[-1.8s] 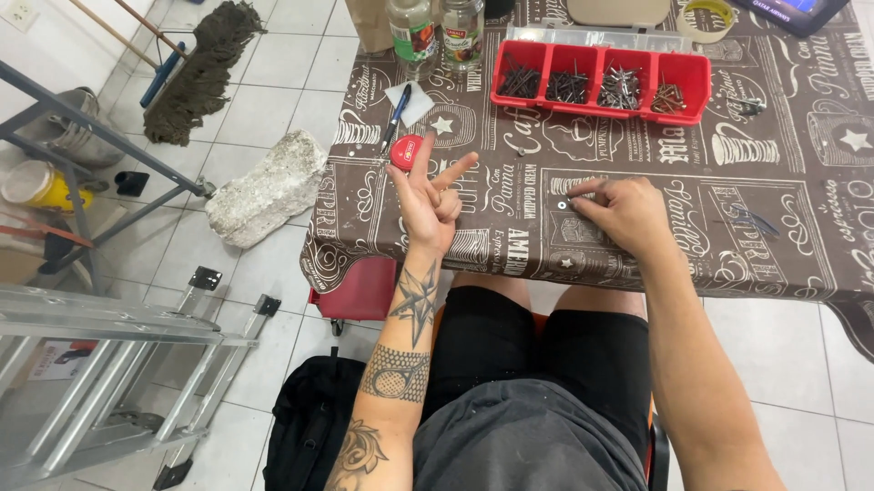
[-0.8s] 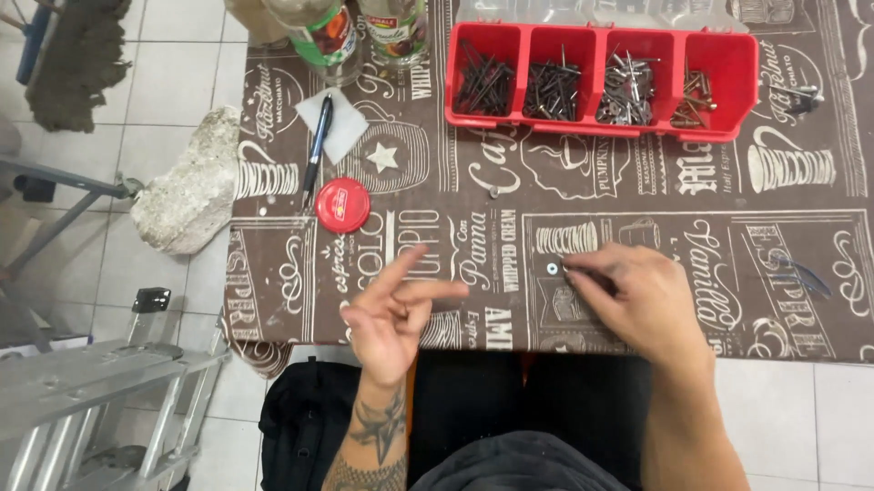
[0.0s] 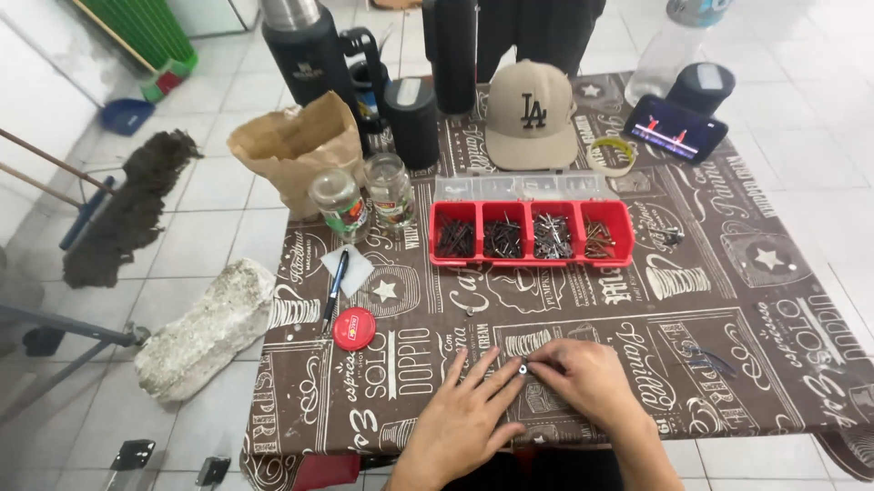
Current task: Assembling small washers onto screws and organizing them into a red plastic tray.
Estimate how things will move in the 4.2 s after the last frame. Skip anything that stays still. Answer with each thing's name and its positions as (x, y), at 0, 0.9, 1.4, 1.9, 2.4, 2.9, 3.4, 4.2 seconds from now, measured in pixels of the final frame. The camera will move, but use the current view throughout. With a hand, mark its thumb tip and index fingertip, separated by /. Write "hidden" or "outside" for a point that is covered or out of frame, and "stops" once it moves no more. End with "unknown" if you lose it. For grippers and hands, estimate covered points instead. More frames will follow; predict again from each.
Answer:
left hand: (527, 429)/(524, 375) (515, 419)/(519, 415) (514, 414)/(514, 404) (496, 386)/(495, 384) stops
right hand: (529, 365)/(530, 359) (541, 377)/(539, 363) (540, 389)/(536, 374) (538, 344)/(537, 334) (551, 257)/(549, 247) (547, 288)/(537, 269) (535, 280)/(523, 264) (516, 273)/(509, 261)

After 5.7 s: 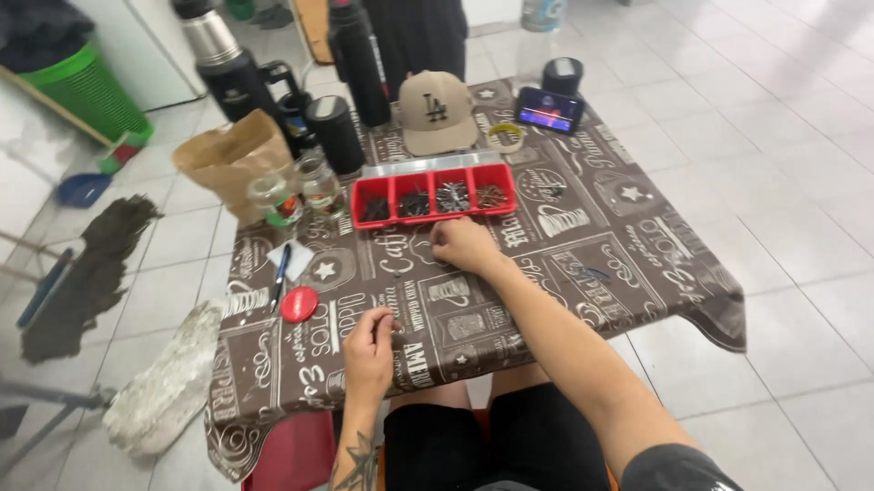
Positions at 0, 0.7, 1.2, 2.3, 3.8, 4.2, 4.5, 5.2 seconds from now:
left hand: (389, 316)/(397, 316) (389, 318)/(395, 319) (395, 317)/(401, 319) (395, 323)/(401, 328) (397, 325)/(401, 316) (409, 328)/(405, 322) (410, 332)/(407, 326) (410, 333)/(413, 325)
right hand: (434, 248)/(433, 244) (443, 237)/(441, 234) (448, 247)/(445, 242) (483, 279)/(484, 282) (488, 306)/(485, 299) (487, 307)/(481, 298) (485, 308)/(479, 299) (426, 324)/(421, 318)

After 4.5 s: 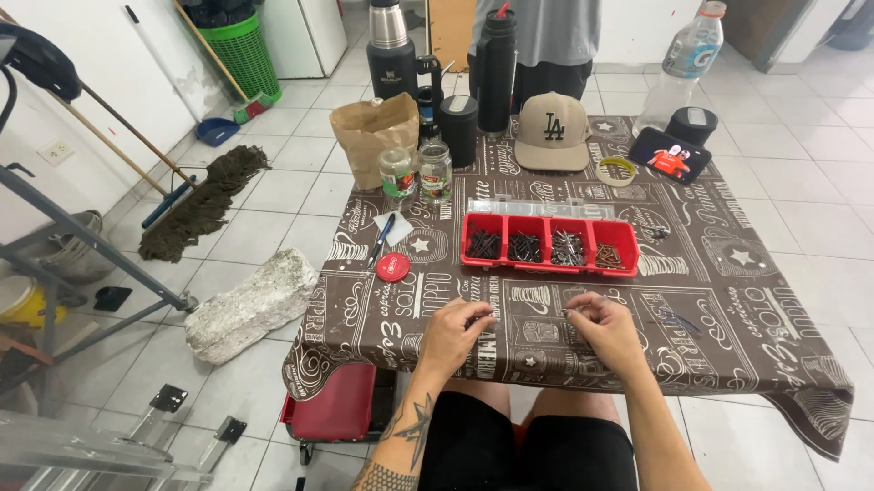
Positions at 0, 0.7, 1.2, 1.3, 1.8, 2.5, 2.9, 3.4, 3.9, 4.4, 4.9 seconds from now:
right hand: (568, 321)/(564, 311) (508, 319)/(504, 312) (508, 328)/(503, 321) (508, 328)/(503, 321) (508, 326)/(503, 319) (506, 333)/(507, 331) (507, 329)/(509, 329) (506, 329)/(502, 324) (507, 328)/(507, 325) (507, 328)/(507, 324) (504, 335)/(504, 330)

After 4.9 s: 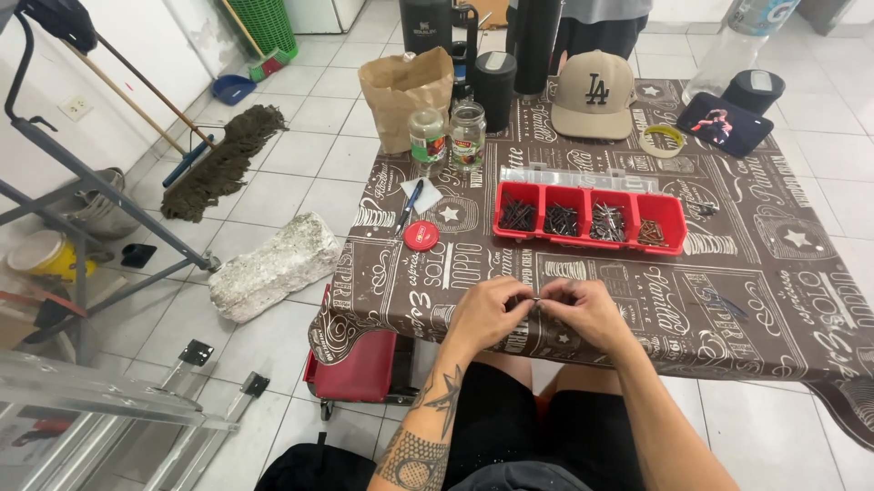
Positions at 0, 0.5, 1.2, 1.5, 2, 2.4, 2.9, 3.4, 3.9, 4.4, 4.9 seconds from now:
small metal screw: (535, 300) (614, 264) (570, 280) (542, 297) (617, 228) hidden hidden hidden hidden hidden hidden
left hand: (531, 303)/(533, 299) (525, 291)/(528, 287) (534, 294)/(537, 293) (536, 300)/(540, 299) (537, 293)/(537, 269) (557, 302)/(543, 261) (553, 287)/(538, 247) (559, 278)/(571, 268) (562, 286)/(562, 278) stops
right hand: (537, 309)/(537, 304) (611, 267)/(611, 260) (573, 290)/(566, 278) (544, 302)/(541, 295) (614, 233)/(615, 216) (596, 292)/(587, 279) (601, 288)/(596, 280) (564, 286)/(557, 273) (565, 291)/(558, 282) stops

